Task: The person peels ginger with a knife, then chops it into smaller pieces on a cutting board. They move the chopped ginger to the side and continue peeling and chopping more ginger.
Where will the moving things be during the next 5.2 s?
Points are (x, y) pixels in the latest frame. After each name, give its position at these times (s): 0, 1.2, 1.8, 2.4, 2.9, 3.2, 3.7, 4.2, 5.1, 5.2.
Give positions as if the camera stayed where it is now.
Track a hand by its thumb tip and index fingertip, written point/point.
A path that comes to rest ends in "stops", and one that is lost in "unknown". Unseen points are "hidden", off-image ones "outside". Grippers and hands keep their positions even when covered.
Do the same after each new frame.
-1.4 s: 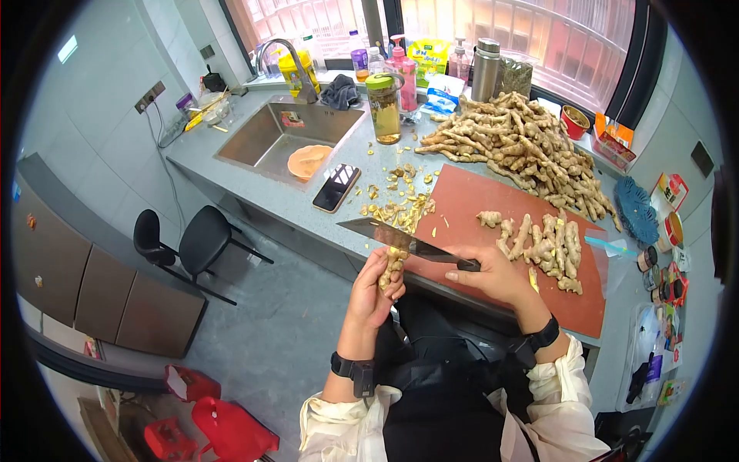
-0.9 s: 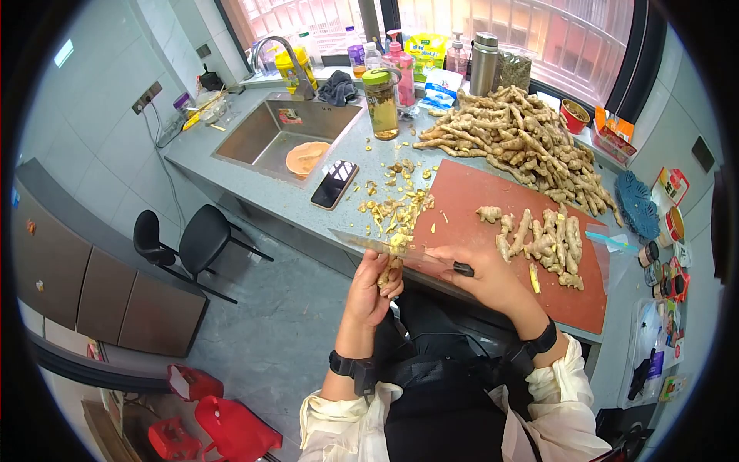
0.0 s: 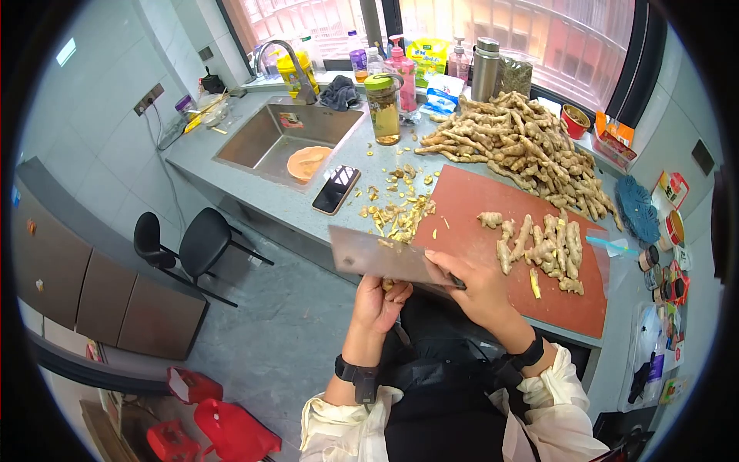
steel cleaver with black handle: (387, 256) (411, 218) (397, 219) (404, 211) (389, 234) (378, 255) (377, 243) (386, 220) (372, 243) (371, 236)
knobby, partly peeled ginger piece: (389, 281) (399, 270) (391, 265) (391, 259) (391, 261) (388, 261) (384, 262) (384, 243) stops
left hand: (378, 259)/(389, 260) (389, 260)/(402, 259) (381, 258)/(392, 257) (381, 252)/(391, 249) (382, 249)/(390, 248) (371, 252)/(386, 250) (375, 248)/(388, 249) (371, 236)/(382, 238) (364, 234)/(380, 232) (363, 234)/(378, 228)
right hand: (443, 281)/(434, 255) (457, 276)/(452, 258) (443, 268)/(440, 247) (442, 263)/(437, 245) (444, 271)/(440, 254) (438, 270)/(430, 247) (432, 265)/(423, 246) (421, 254)/(418, 228) (430, 248)/(418, 228) (426, 248)/(417, 226)

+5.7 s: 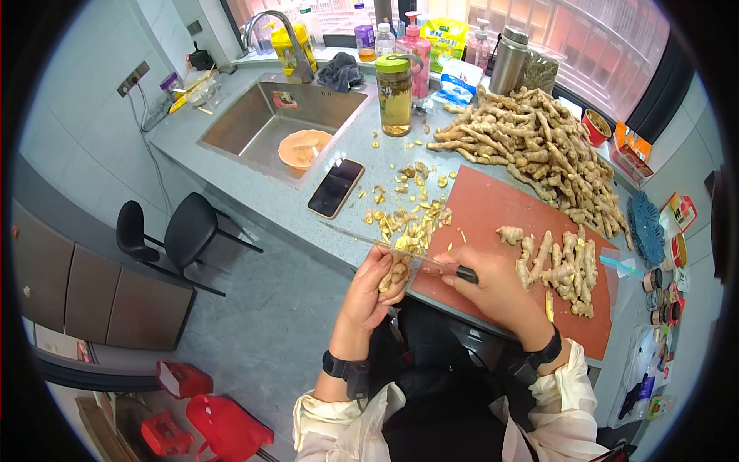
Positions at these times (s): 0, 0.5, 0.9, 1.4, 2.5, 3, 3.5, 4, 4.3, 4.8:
steel cleaver with black handle: (395, 251) (402, 213) (392, 258) (394, 263) (393, 269) (394, 270) (410, 255) (393, 286) (399, 280) (427, 247)
knobby, partly peeled ginger piece: (395, 270) (389, 254) (388, 278) (392, 285) (396, 299) (400, 297) (401, 287) (398, 280) (395, 277) (392, 271)
left hand: (386, 257)/(400, 254) (376, 253)/(388, 249) (375, 262)/(386, 255) (382, 272)/(394, 264) (384, 277)/(397, 288) (388, 280)/(400, 286) (385, 281)/(399, 288) (394, 293)/(401, 291) (393, 287)/(389, 276) (378, 282)/(382, 261)
right hand: (443, 285)/(442, 266) (442, 269)/(441, 245) (450, 291)/(449, 269) (456, 300)/(454, 280) (454, 294)/(445, 271) (453, 307)/(445, 281) (457, 301)/(459, 274) (462, 301)/(452, 282) (462, 296)/(453, 277) (463, 295)/(465, 272)

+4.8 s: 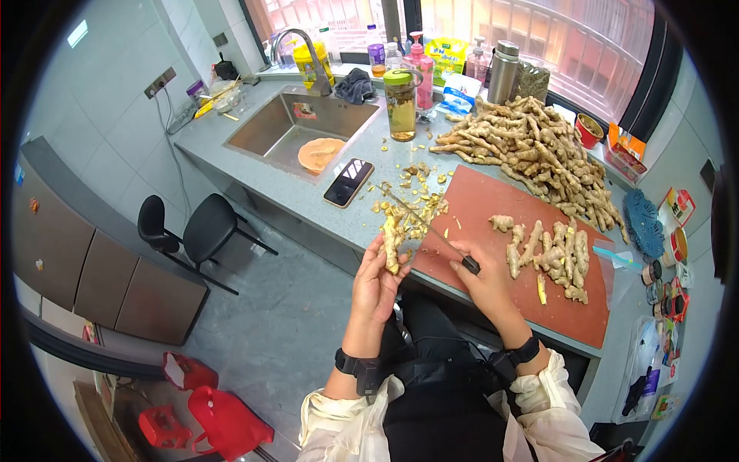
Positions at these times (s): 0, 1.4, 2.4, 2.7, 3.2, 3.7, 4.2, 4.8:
steel cleaver with black handle: (421, 222) (388, 269) (385, 266) (383, 259) (384, 274) (382, 265) (380, 268) (386, 241)
knobby, partly peeled ginger piece: (393, 244) (397, 237) (393, 233) (394, 237) (396, 244) (384, 231) (381, 233) (394, 255)
left hand: (380, 252)/(384, 236) (383, 259)/(388, 245) (376, 260)/(385, 247) (377, 257)/(386, 245) (377, 257)/(387, 242) (380, 260)/(382, 248) (381, 263)/(379, 251) (385, 256)/(382, 242)
right hand: (454, 265)/(455, 244) (447, 284)/(439, 264) (444, 280)/(436, 261) (440, 277)/(430, 254) (448, 284)/(437, 264) (442, 279)/(432, 258) (441, 278)/(429, 260) (424, 280)/(424, 257)

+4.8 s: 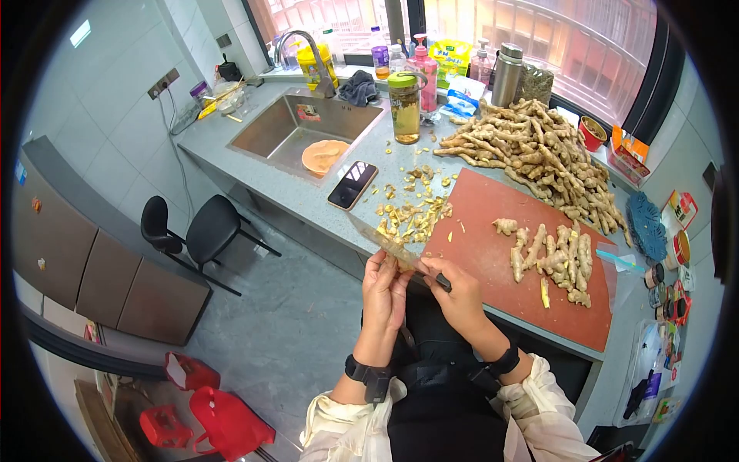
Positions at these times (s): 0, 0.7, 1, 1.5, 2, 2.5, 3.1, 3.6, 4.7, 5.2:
steel cleaver with black handle: (390, 245) (388, 280) (384, 280) (388, 284) (435, 224) (455, 220) (610, 250) (629, 267) (618, 266) (615, 265)
knobby, partly peeled ginger piece: (398, 259) (400, 247) (400, 244) (404, 246) (391, 251) (401, 251) (524, 255) (523, 258) (534, 250) (502, 253)
left hand: (389, 259)/(386, 245) (374, 264)/(395, 250) (372, 268)/(397, 255) (375, 272)/(399, 259) (387, 261)/(387, 246) (405, 259)/(395, 246) (524, 260)/(519, 239) (517, 249)/(517, 218) (533, 261)/(525, 245) (500, 265)/(493, 253)
right hand: (428, 283)/(429, 261) (450, 290)/(438, 269) (447, 285)/(436, 266) (446, 283)/(435, 266) (456, 279)/(458, 260) (466, 275)/(467, 258) (585, 289)/(587, 281) (609, 297)/(607, 295) (599, 295)/(599, 291) (596, 296)/(597, 289)

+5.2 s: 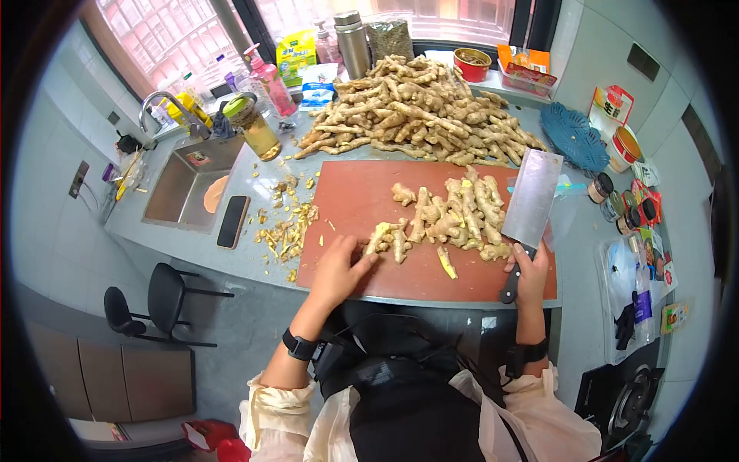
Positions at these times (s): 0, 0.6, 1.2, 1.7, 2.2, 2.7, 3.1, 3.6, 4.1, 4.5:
steel cleaver with black handle: (531, 201) (529, 201) (528, 202) (392, 247) (426, 212) (324, 238) (313, 241) (326, 238) (337, 235) (342, 228)
knobby, partly peeled ginger piece: (379, 238) (376, 242) (348, 243) (340, 253) (382, 243) (374, 246) (381, 247) (363, 241) stops
left hand: (372, 254)/(365, 243) (351, 250)/(345, 218) (351, 256)/(337, 241) (329, 265)/(326, 251) (384, 265)/(368, 241) (350, 293)/(350, 274) (310, 298)/(313, 278) (313, 279)/(314, 266) (322, 270)/(314, 272) (324, 271)/(313, 271)
right hand: (517, 244)/(517, 235) (514, 244)/(516, 235) (517, 245)/(517, 237) (420, 296)/(412, 278) (440, 268)/(438, 245) (346, 326)/(345, 277) (404, 247)/(390, 225) (382, 250)/(378, 229) stops

